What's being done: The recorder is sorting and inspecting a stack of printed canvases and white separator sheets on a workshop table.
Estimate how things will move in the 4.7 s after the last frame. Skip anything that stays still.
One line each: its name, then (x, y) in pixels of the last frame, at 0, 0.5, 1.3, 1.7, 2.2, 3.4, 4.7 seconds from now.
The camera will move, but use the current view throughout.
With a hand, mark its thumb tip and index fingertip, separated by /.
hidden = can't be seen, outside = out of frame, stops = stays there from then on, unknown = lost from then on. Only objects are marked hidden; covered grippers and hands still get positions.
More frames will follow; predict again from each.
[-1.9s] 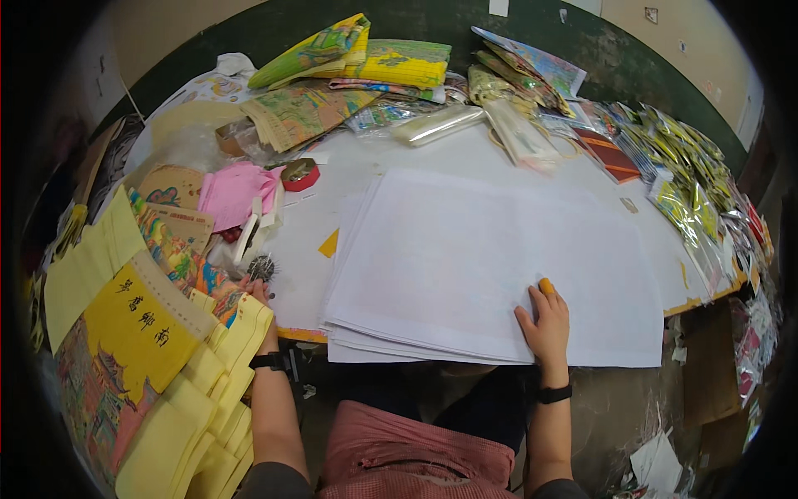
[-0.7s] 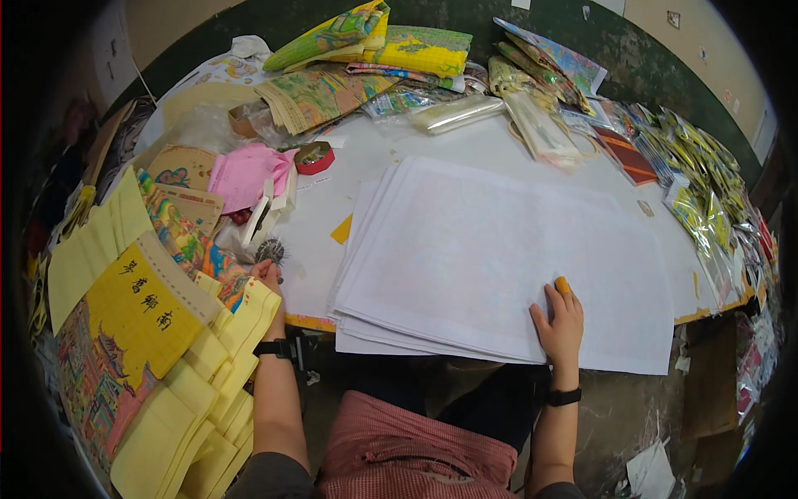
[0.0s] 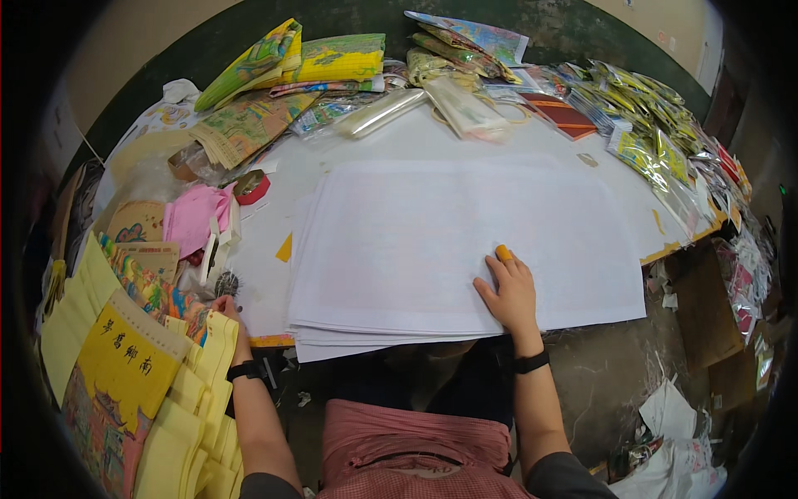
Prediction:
white-backed canvas with pink floral print: (468, 243) (468, 243) (468, 243) (468, 243) (468, 243) (468, 243) (427, 257)
left hand: (230, 297)/(229, 297) (228, 298)/(227, 295) (284, 309)/(285, 302) (382, 253)/(389, 249) (390, 259)/(396, 255) (402, 270)/(406, 270) (315, 300)/(318, 300)

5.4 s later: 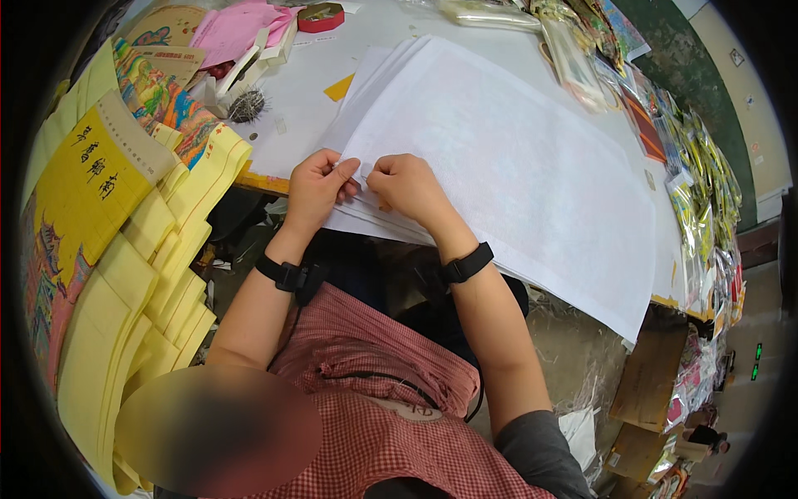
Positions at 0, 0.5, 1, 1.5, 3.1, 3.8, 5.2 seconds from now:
white-backed canvas with pink floral print: (505, 168) (506, 171) (512, 174) (571, 153) (571, 174) (558, 171) (558, 171)
thin sewing needles: hidden hidden hidden hidden hidden (469, 177) (389, 124)
left hand: (354, 162)/(352, 169) (355, 157)/(358, 171) (374, 146)/(378, 158) (262, 103)/(277, 102) (294, 93)/(308, 92) (456, 191)/(462, 223) (328, 148)/(330, 149)
right hand: (375, 176)/(380, 190) (374, 177)/(371, 184) (396, 174)/(406, 177) (619, 232)/(613, 239) (640, 261)/(628, 269) (504, 189)/(488, 178) (389, 141)/(383, 145)

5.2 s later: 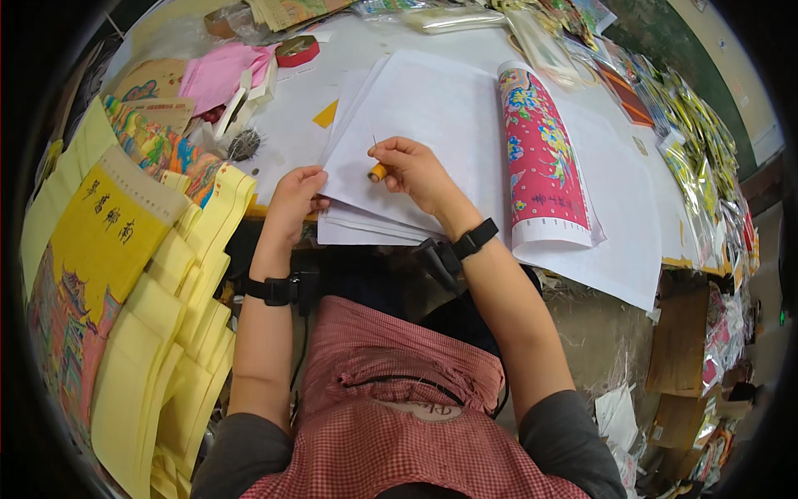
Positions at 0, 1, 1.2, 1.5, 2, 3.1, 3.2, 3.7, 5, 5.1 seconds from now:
white-backed canvas with pink floral print: (455, 143) (447, 145) (447, 140) (446, 141) (495, 119) (560, 165) stops
thin sewing needles: (374, 142) (352, 188) (351, 183) hidden hidden hidden hidden hidden hidden hidden
left hand: (322, 174)/(325, 174) (346, 185)/(352, 194) (347, 183)/(353, 193) (345, 180)/(352, 192) (278, 135)/(293, 135) (247, 137)/(255, 130) (251, 140)/(258, 136) (240, 141)/(256, 131) (414, 142)/(422, 148) (416, 147)/(423, 154)
right hand: (377, 157)/(372, 162) (360, 192)/(361, 199) (360, 188)/(362, 186) (357, 205)/(372, 187) (556, 165)/(555, 171) (606, 254)/(602, 262) (604, 256)/(599, 264) (558, 226)/(565, 224) (452, 135)/(437, 141) (444, 141)/(431, 145)

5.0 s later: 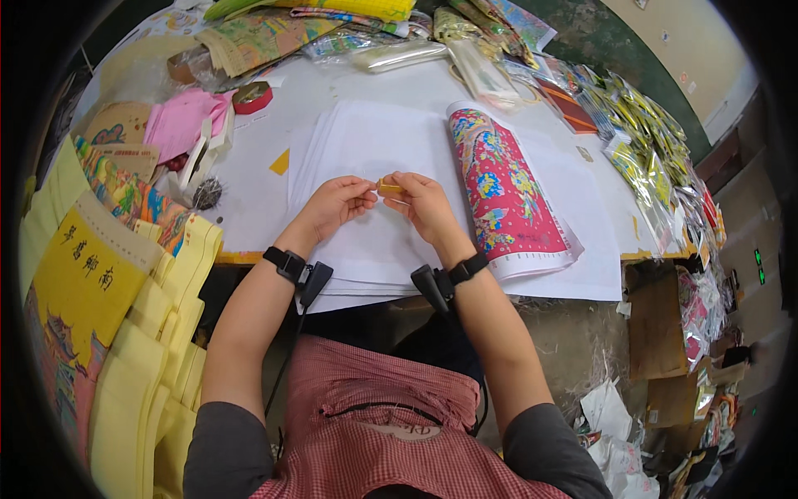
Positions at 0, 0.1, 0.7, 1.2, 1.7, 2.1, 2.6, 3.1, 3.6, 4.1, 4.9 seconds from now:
white-backed canvas with pink floral print: (405, 156) (405, 156) (405, 156) (405, 156) (405, 156) (405, 156) (405, 156) (405, 156) (405, 156) (385, 198) (372, 200)
left hand: (366, 183)/(373, 188) (368, 187)/(375, 193) (376, 194)/(377, 202) (352, 195)/(344, 192) (369, 200)/(366, 201) (375, 195)/(377, 192) (370, 188)/(371, 179) (375, 182)/(376, 180) (296, 245)/(296, 246) (320, 247)/(321, 248) (333, 251)/(336, 261)
right hand: (399, 173)/(387, 180) (393, 179)/(382, 184) (396, 183)/(393, 186) (398, 182)/(393, 188) (393, 189)/(385, 190) (391, 189)/(384, 188) (380, 199)/(375, 200) (378, 200)/(373, 202) (392, 185)/(385, 191) (351, 245)/(349, 252) (344, 255)/(345, 260)

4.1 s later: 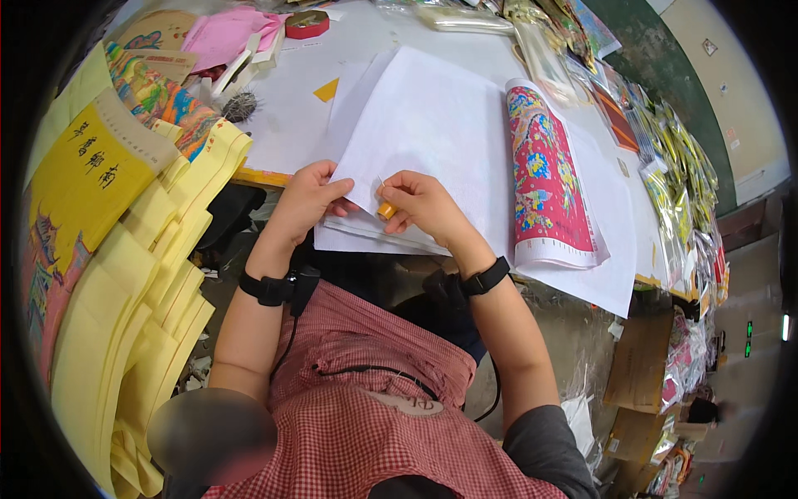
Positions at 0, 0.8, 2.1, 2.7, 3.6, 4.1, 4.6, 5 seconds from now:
white-backed canvas with pink floral print: (451, 140) (443, 138) (545, 178) stops
thin sewing needles: hidden hidden hidden (428, 147) (442, 173) (431, 179) (423, 184) (379, 175)
left hand: (354, 181)/(354, 183) (367, 188)/(368, 199) (244, 104)/(251, 94) (424, 162)/(427, 171) (446, 181)/(444, 191) (326, 122)/(332, 127) (345, 166)/(343, 166) (368, 173)/(368, 177)
right hand: (387, 186)/(382, 194) (379, 195)/(378, 201) (617, 270)/(604, 293) (495, 169)/(482, 175) (450, 173)/(457, 165) (469, 174)/(460, 180) (429, 186)/(426, 193) (389, 180)/(388, 183)

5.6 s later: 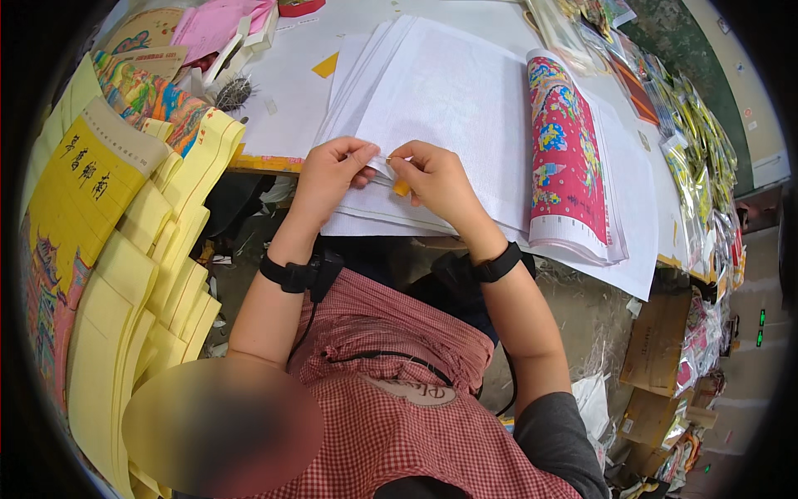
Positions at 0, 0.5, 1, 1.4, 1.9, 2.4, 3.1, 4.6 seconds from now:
white-backed canvas with pink floral print: (464, 112) (464, 111) (464, 113) (464, 116) (463, 118) (466, 116) (477, 113) (575, 150)
right hand: (396, 164)/(396, 167) (393, 164)/(392, 161) (410, 157)/(408, 162) (405, 160)/(403, 166) (405, 160)/(400, 167) (401, 165)/(399, 170) (401, 170)/(403, 176) (602, 251)/(597, 260)

